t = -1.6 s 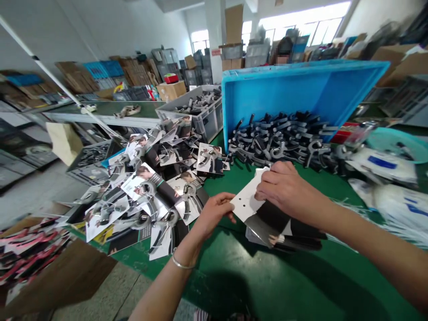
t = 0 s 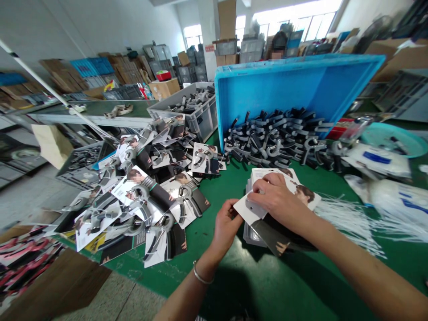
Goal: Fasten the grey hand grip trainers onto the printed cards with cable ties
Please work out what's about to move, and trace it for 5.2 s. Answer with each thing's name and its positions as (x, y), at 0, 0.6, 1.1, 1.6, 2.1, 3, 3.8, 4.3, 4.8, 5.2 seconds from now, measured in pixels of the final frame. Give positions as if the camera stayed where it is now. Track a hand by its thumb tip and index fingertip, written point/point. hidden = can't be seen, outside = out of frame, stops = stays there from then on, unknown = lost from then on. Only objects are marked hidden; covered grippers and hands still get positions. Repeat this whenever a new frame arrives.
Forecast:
printed backing card: (276, 212) (279, 215) (282, 217) (289, 214) (292, 211) (293, 219) (285, 209) (284, 207) (291, 215) (291, 215)
grey hand grip trainer: hidden hidden hidden hidden hidden hidden hidden (317, 153) (303, 168) (280, 193)
white cable tie: (250, 202) (249, 211) (256, 197) (258, 192) (261, 191) (254, 186) (259, 228) (262, 226) (268, 228) (268, 228)
white cable tie: hidden hidden hidden hidden hidden hidden (280, 214) (281, 213) (285, 214) (278, 203)
left hand: (247, 212)/(244, 208) (240, 231)/(246, 227) (247, 212)/(252, 211) (255, 204)/(258, 196) (256, 200)/(254, 193) (248, 206)/(248, 198) (262, 230)/(250, 215) (265, 231)/(248, 214) (230, 203)/(225, 188) (258, 192)/(259, 181)
right hand: (252, 200)/(253, 201) (246, 201)/(245, 204) (258, 192)/(253, 194) (264, 190)/(258, 190) (266, 193)/(264, 189) (258, 206)/(258, 208) (304, 161)/(306, 160) (298, 154)/(299, 154) unknown

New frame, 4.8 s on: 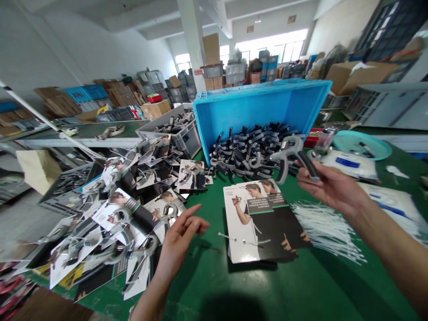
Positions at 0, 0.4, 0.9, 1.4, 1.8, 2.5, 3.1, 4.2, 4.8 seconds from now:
grey hand grip trainer: (276, 179) (248, 207) (252, 222) (255, 223) (254, 224) (254, 223) (249, 215) (254, 221) (254, 221)
white cable tie: (241, 241) (241, 241) (241, 241) (241, 241) (241, 241) (241, 241) hidden (247, 241) (259, 248)
white cable tie: (255, 226) (250, 216) (243, 204) (252, 209) (251, 210) (252, 209) (247, 217) hidden hidden
left hand: (202, 221)/(200, 205) (229, 208)/(231, 196) (241, 202)/(248, 197) (252, 209)/(253, 209) (250, 208)/(251, 206) (251, 209)/(251, 211) (264, 253)/(258, 237) (245, 243)/(246, 240) (255, 248)/(255, 246)

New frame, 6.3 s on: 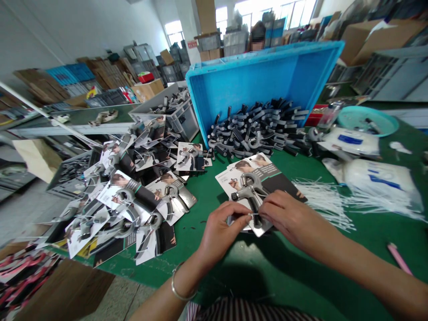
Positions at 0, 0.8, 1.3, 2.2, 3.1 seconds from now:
printed backing card: (255, 193) (255, 193) (237, 184) (173, 192) (173, 192)
printed backing card: hidden hidden (267, 191) hidden (224, 208)
grey hand grip trainer: (251, 194) (251, 194) (233, 183) (173, 193) (173, 193)
white cable tie: (255, 215) (249, 212) (222, 192) hidden hidden
white cable tie: hidden hidden hidden (314, 194) (277, 169)
left hand: (251, 217)/(253, 217) (255, 221)/(249, 210) (215, 203)/(215, 193) unknown
right hand: (266, 215)/(261, 219) (254, 210)/(254, 212) (289, 203)/(284, 204) (315, 192)/(313, 197) (284, 164)/(275, 162)

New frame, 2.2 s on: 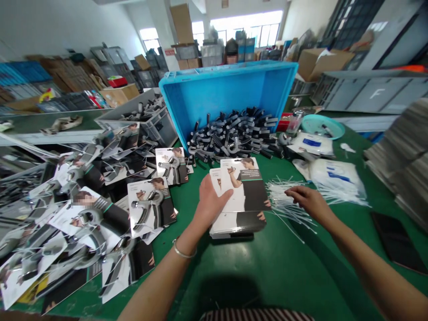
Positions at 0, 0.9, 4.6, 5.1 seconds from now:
printed backing card: hidden (200, 218) (195, 207) (193, 207)
white cable tie: (286, 193) (248, 174) (199, 199) (197, 199)
right hand: (286, 191)/(286, 195) (252, 169)/(245, 167) (208, 199)/(199, 201) (207, 200)/(199, 201)

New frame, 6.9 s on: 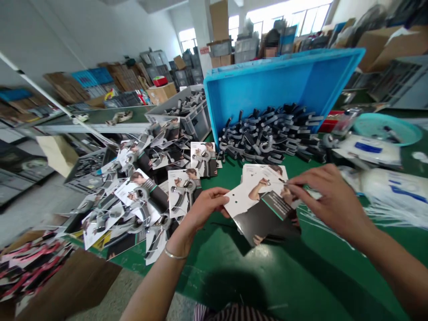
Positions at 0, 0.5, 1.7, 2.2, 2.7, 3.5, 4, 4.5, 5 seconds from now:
printed backing card: (262, 205) (246, 207) (245, 207) (253, 211) (256, 209) (260, 196) (272, 199) (270, 206) (270, 206)
grey hand grip trainer: hidden hidden hidden hidden hidden hidden (278, 155) (284, 146) (335, 127)
white cable tie: (266, 190) hidden hidden hidden hidden (258, 203) (270, 210) stops
white cable tie: (292, 185) (235, 189) (221, 197) (224, 202) (228, 203) (261, 215) (273, 214) (275, 225) (275, 225)
left hand: (230, 198)/(232, 195) (219, 186)/(226, 188) (225, 230)/(229, 228) (231, 213)/(234, 205) (231, 210)/(229, 201) (240, 209)/(235, 200) (254, 212)/(244, 205) (232, 215)/(228, 206) (224, 194)/(224, 178)
right hand: (293, 188)/(290, 188) (249, 190)/(250, 193) (232, 193)/(232, 195) (233, 197)/(231, 198) (236, 203)/(230, 202) (292, 162)/(288, 161) (278, 159)/(277, 150) (279, 154)/(283, 144) (324, 141)/(308, 149)

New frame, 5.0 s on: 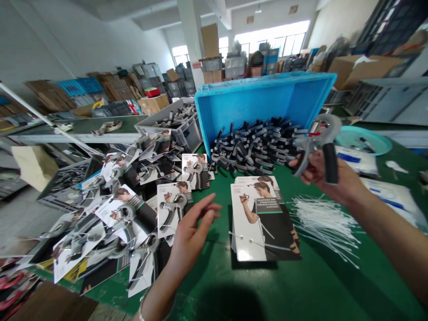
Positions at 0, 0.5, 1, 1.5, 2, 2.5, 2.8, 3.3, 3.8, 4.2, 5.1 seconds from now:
grey hand grip trainer: (318, 145) (258, 207) (261, 225) (262, 228) (261, 229) (261, 229) (260, 227) (255, 224) stops
white cable tie: (263, 228) (261, 223) (259, 218) (263, 211) (261, 214) (262, 216) (258, 214) (251, 223) hidden hidden hidden
white cable tie: (257, 243) (257, 243) (257, 243) (257, 243) (257, 243) (257, 243) (257, 243) (257, 243) (250, 250) (255, 246) (253, 245)
left hand: (216, 214)/(215, 196) (241, 211)/(245, 200) (250, 219)/(252, 211) (260, 212)/(263, 211) (260, 211)/(262, 211) (260, 214)/(263, 217) (259, 208)/(258, 212) (258, 253)/(246, 231) (235, 245)/(239, 239) (249, 241)/(250, 240) (247, 242)/(248, 238)
right hand: (309, 158)/(296, 164) (285, 212)/(274, 222) (287, 231)/(280, 223) (266, 213)/(265, 217) (263, 223)/(264, 230) (263, 218)/(262, 225) (265, 213)/(259, 203) (268, 229)/(264, 226) (264, 248)/(256, 248) (260, 242)/(260, 247) (257, 243)/(260, 247)

